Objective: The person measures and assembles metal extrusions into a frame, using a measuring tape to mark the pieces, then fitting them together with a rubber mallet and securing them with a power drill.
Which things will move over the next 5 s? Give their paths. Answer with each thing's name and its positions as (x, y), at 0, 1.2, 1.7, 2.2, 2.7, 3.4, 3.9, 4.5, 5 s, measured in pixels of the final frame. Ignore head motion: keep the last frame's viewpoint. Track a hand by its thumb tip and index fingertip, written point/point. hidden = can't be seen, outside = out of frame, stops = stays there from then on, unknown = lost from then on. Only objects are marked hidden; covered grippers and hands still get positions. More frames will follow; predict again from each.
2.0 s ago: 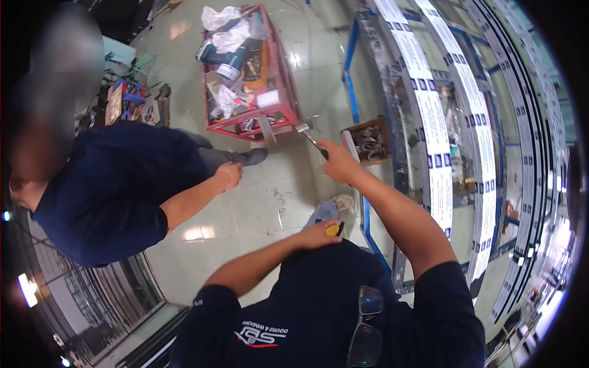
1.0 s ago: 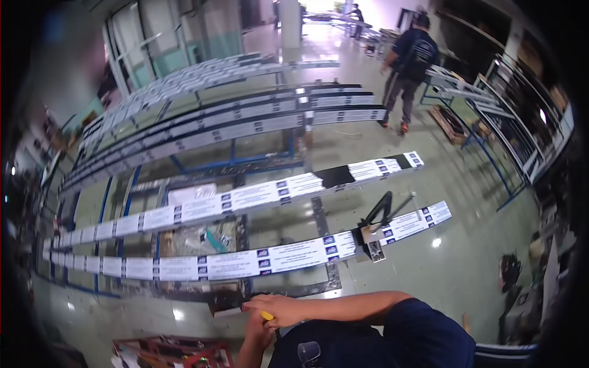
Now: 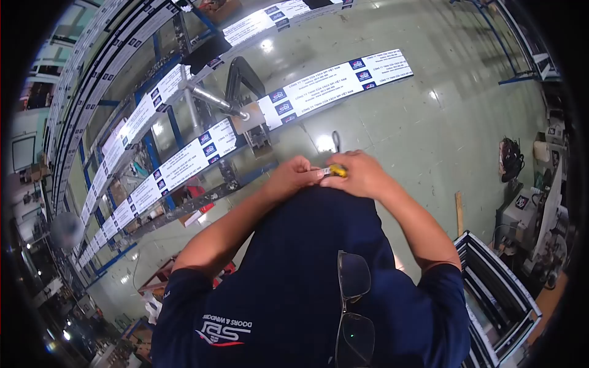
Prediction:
yellow tape measure: (338, 170) (448, 46) (445, 49) (442, 50) (441, 51) (441, 52) (439, 51) (460, 53) (428, 123)
left hand: (319, 175)/(312, 174) (300, 91)/(306, 101) (295, 93)/(304, 103) (314, 89)/(306, 93) (318, 88)/(308, 86) (316, 88)/(307, 89) (315, 88)/(307, 89) (351, 90)/(343, 88) (350, 166)/(341, 164)
right hand: (330, 182)/(335, 163) (440, 51)/(441, 51) (437, 53)/(437, 54) (434, 52)/(434, 53) (434, 53)/(433, 54) (434, 54)/(432, 54) (433, 53)/(432, 53) (451, 61)/(449, 58) (431, 106)/(421, 95)

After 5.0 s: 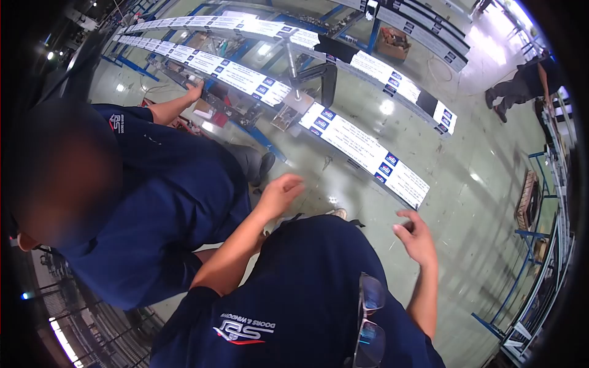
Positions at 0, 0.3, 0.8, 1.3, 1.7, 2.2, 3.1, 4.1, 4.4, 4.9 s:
yellow tape measure: (378, 230) (304, 221) (256, 189) (231, 143) (197, 94) (195, 57) stops
metal hammer with black grip: hidden hidden hidden hidden (160, 176) (160, 176) (141, 175) (294, 193) (302, 168) (309, 163)
left hand: (303, 190)/(302, 185) (263, 224)/(260, 213) (242, 222)/(242, 207) (208, 210)/(210, 206) (197, 220)/(198, 217) (160, 179)/(160, 181) (141, 171)/(143, 175) (283, 109)/(281, 103) (285, 110)/(282, 110) (285, 111)/(281, 110)
right hand: (394, 228)/(398, 217) (294, 203)/(295, 203) (246, 170)/(244, 175) (226, 125)/(226, 131) (188, 99)/(198, 82) (195, 64)/(189, 49) (176, 108)/(177, 91) (286, 183)/(292, 184) (285, 162)/(290, 163) (293, 159)/(297, 160)

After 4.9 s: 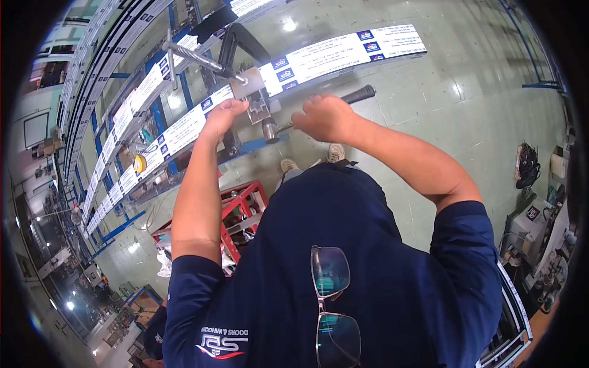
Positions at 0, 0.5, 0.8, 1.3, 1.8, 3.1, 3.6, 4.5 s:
metal hammer with black grip: (318, 112) (321, 107) (297, 119) (291, 121) (292, 119) (292, 111) (292, 110) (300, 127)
right hand: (305, 125)/(309, 122) (313, 91)/(306, 96) (291, 105)/(291, 88) (284, 105)/(284, 88) (284, 106)/(283, 89) (282, 94)/(278, 83) (283, 94)/(279, 83) (296, 109)/(293, 95)

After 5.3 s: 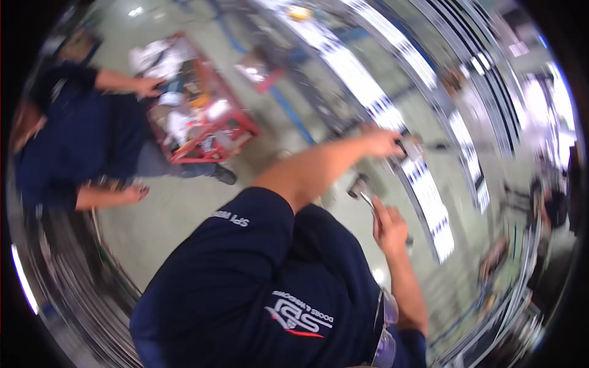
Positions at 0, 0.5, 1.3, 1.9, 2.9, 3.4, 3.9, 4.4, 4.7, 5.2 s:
yellow tape measure: (298, 13) (298, 13) (306, 17) (283, 127) (374, 316) (410, 323) (424, 347) (452, 321) (457, 308) (460, 301)
metal hammer with black grip: (380, 213) (264, 123) (175, 125) (163, 139) hidden hidden hidden hidden hidden hidden
left hand: (397, 152)/(393, 135) (260, 130)/(268, 131) (183, 126)/(175, 126) (271, 119)/(278, 121) (315, 151)/(319, 150) (426, 231)/(426, 228) (432, 223)/(431, 222) (433, 226)/(432, 223) (434, 218)/(432, 219) (438, 204)/(431, 209)
right hand: (377, 212)/(376, 197) (275, 135)/(268, 111) (299, 23)/(304, 9) (274, 114)/(272, 115) (365, 306)/(365, 306) (402, 314)/(400, 314) (411, 336)/(411, 336) (447, 314)/(447, 313) (452, 299)/(452, 300) (456, 291)/(456, 292)

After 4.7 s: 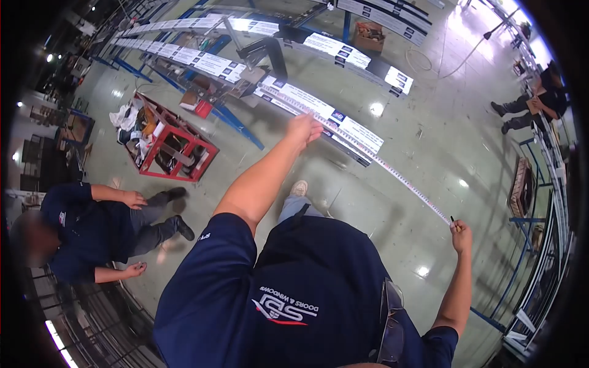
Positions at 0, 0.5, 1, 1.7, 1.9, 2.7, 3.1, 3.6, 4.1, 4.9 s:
yellow tape measure: (456, 227) (453, 214) (452, 208) (451, 210) (451, 210) (450, 234) (389, 284) (386, 273) hidden hidden
left hand: (312, 113)/(315, 117) (312, 101)/(312, 111) (313, 102)/(311, 113) (314, 104)/(309, 109) (314, 104)/(308, 109) (311, 111)/(307, 118) (341, 143)/(337, 146) (507, 353)/(497, 362) unknown
right hand: (451, 226)/(453, 227) (452, 212)/(454, 215) (448, 208)/(451, 209) (445, 211)/(447, 212) (445, 211)/(447, 212) (440, 231)/(441, 232) (385, 279)/(385, 280) (388, 265)/(383, 270) (404, 276)/(402, 282) (452, 243)/(448, 249)

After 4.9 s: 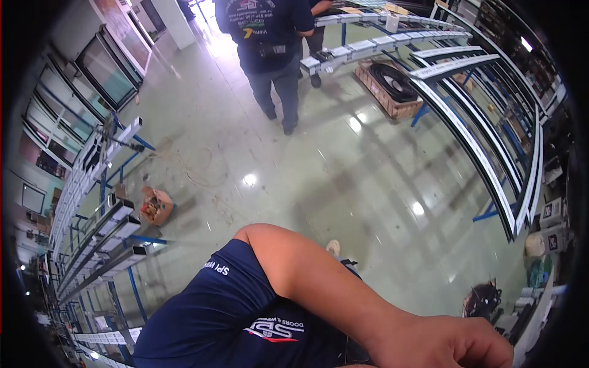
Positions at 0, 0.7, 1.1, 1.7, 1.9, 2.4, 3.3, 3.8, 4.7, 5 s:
yellow tape measure: hidden hidden hidden hidden hidden (237, 106) (224, 65) (217, 68) (222, 65) (224, 64)
right hand: (361, 297)/(366, 300) (349, 176)/(357, 179) outside (197, 21)/(196, 19) (226, 69)/(228, 70) (232, 102)/(235, 107) (227, 61)/(226, 66) (223, 62)/(221, 70) (227, 59)/(226, 67) (231, 58)/(229, 65)

